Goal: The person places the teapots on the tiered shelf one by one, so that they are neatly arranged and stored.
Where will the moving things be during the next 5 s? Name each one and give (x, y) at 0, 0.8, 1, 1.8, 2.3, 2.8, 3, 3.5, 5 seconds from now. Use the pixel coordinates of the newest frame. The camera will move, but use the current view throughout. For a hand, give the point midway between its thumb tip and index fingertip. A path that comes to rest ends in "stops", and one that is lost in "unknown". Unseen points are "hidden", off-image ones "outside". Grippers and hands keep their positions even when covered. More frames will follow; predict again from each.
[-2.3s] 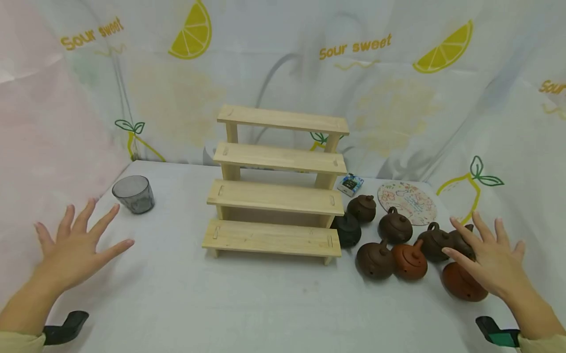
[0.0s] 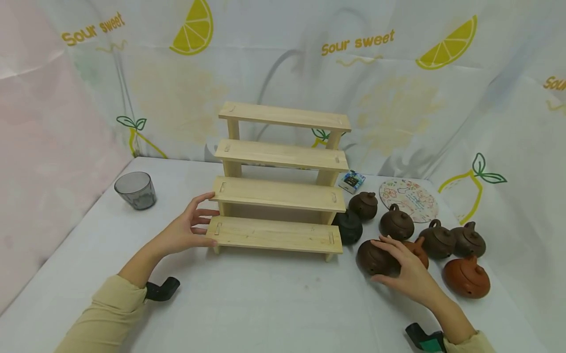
brown round clay teapot: (376, 258) (371, 260) (375, 257) (364, 225) (335, 200) (306, 169) (294, 157) (273, 125) (255, 101)
right hand: (367, 261) (364, 262) (367, 260) (360, 229) (329, 202) (299, 169) (287, 155) (262, 120) (285, 100)

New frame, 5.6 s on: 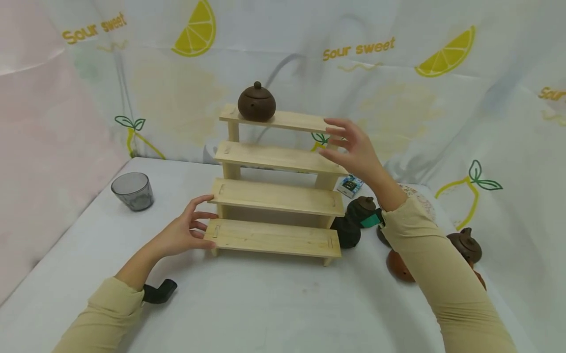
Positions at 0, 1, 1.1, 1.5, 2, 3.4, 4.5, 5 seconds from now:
black clay teapot: (347, 232) (347, 232) (347, 232) (347, 232) (349, 230) (357, 250) (382, 192) (361, 152)
right hand: (318, 137) (352, 197) (353, 203) (353, 223) (345, 231) (348, 249) (377, 191) (358, 148)

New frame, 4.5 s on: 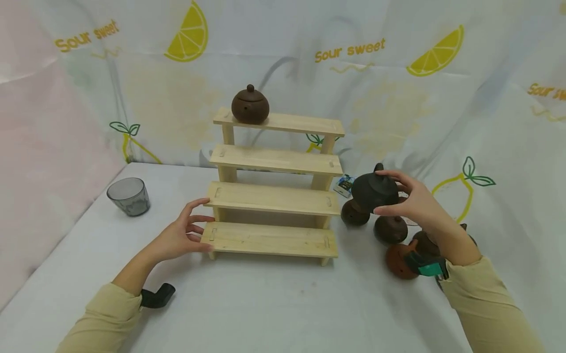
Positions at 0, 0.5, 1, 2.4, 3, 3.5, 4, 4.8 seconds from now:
black clay teapot: (374, 191) (353, 152) (331, 128) (313, 116) stops
right hand: (371, 189) (350, 148) (327, 123) (313, 106) (332, 122) (345, 142) (354, 164) (352, 197)

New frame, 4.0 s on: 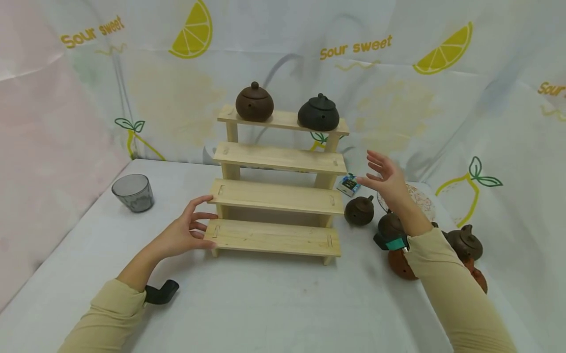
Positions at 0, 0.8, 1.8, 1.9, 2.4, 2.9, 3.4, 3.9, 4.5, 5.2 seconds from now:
dark brown clay teapot: (359, 211) (359, 211) (357, 210) (357, 209) (360, 202) (373, 183) (360, 172) (333, 165) (292, 157) (254, 149)
right hand: (359, 163) (355, 196) (347, 209) (347, 210) (353, 200) (367, 181) (354, 170) (327, 163) (284, 157) (244, 147)

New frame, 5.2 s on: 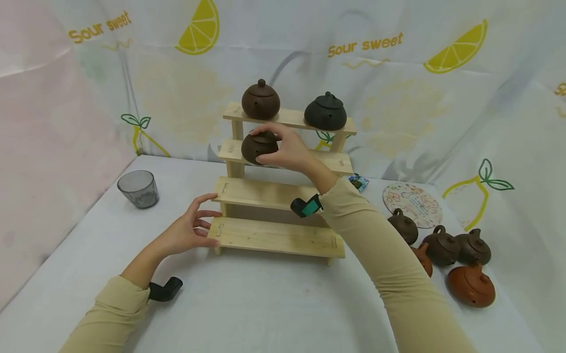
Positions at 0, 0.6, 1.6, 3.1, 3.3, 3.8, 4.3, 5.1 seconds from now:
right hand: (249, 145) (251, 143) (306, 164) (387, 211) (393, 219) (410, 236) (415, 253) (405, 259)

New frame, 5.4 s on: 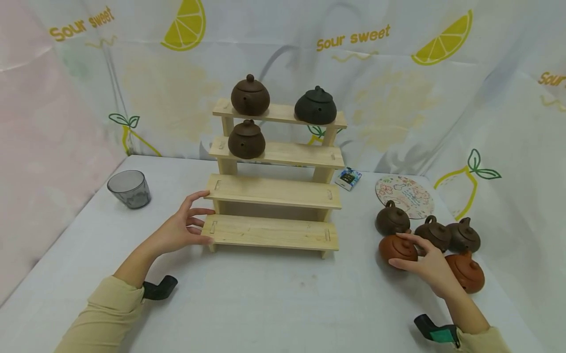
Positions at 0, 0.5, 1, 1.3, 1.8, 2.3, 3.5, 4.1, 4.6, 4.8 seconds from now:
small red clay teapot: (398, 250) (396, 237) (383, 214) (370, 198) (346, 174) (321, 159) (310, 150) stops
right hand: (392, 246) (390, 232) (377, 207) (362, 192) (339, 167) (316, 152) (319, 148) (350, 165) (369, 180) (375, 188)

